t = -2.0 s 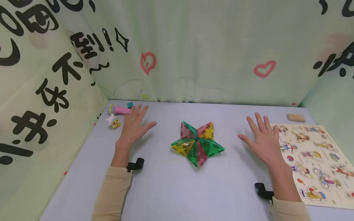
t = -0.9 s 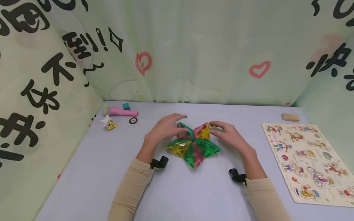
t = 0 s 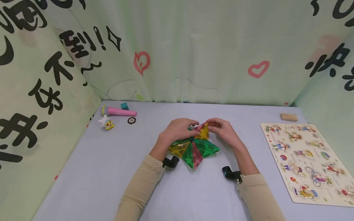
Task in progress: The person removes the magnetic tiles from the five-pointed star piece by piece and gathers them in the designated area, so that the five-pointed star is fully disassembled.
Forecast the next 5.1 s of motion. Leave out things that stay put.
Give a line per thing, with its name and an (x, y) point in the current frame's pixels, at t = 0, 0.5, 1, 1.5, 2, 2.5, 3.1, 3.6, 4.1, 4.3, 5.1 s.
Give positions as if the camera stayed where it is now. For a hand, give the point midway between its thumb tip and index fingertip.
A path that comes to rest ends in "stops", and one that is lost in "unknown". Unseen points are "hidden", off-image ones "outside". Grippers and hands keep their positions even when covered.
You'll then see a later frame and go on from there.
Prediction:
yellow triangular magnetic tile: (204, 133) (202, 133) (203, 133) (203, 134) (204, 133) (210, 130) (221, 123) (213, 119) (212, 118) stops
right hand: (211, 124) (209, 126) (209, 125) (209, 126) (211, 126) (221, 122) (234, 118) (225, 115) (224, 115) (224, 115) (220, 121)

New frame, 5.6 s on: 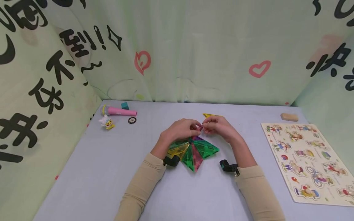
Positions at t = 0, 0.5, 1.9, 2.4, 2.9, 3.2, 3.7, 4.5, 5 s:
pink triangular magnetic tile: (199, 128) (200, 129) (199, 129) (201, 128) (203, 125) (206, 118) (213, 111) stops
right hand: (208, 123) (207, 124) (212, 123) (215, 122) (218, 120) (221, 117) (228, 110) stops

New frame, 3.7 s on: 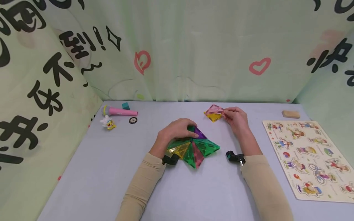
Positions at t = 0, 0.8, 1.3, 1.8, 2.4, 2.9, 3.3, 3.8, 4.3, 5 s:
right hand: (229, 109) (226, 107) (226, 108) (223, 111) (220, 111) (219, 114) (220, 116) (221, 114) (222, 113) (216, 118)

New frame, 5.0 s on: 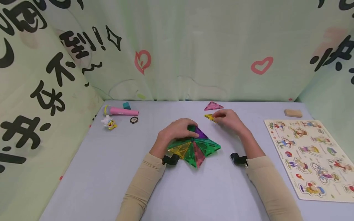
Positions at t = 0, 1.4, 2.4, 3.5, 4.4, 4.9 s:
purple triangular magnetic tile: (201, 134) (200, 133) (200, 132) (208, 129) (216, 132) (217, 133)
right hand: (217, 118) (205, 130) (207, 129) (215, 126) (224, 130) (223, 127)

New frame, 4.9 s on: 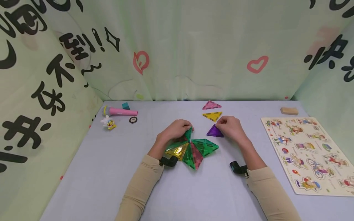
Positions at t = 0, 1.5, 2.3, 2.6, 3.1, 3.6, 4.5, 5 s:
green triangular magnetic tile: (188, 134) (188, 133) (187, 132) (187, 131) (186, 130) (186, 128) (182, 112) (185, 108)
left hand: (196, 128) (195, 126) (194, 125) (193, 124) (191, 122) (190, 120) (184, 107) (188, 104)
right hand: (221, 125) (197, 135) (195, 141) (197, 142) (196, 141) (194, 141) stops

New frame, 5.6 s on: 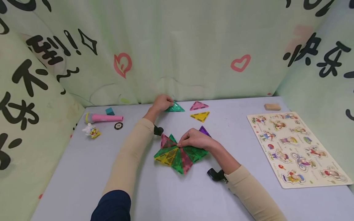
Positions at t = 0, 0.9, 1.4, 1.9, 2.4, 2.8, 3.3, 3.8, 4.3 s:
left hand: (178, 103) (178, 105) (172, 116) (170, 136) stops

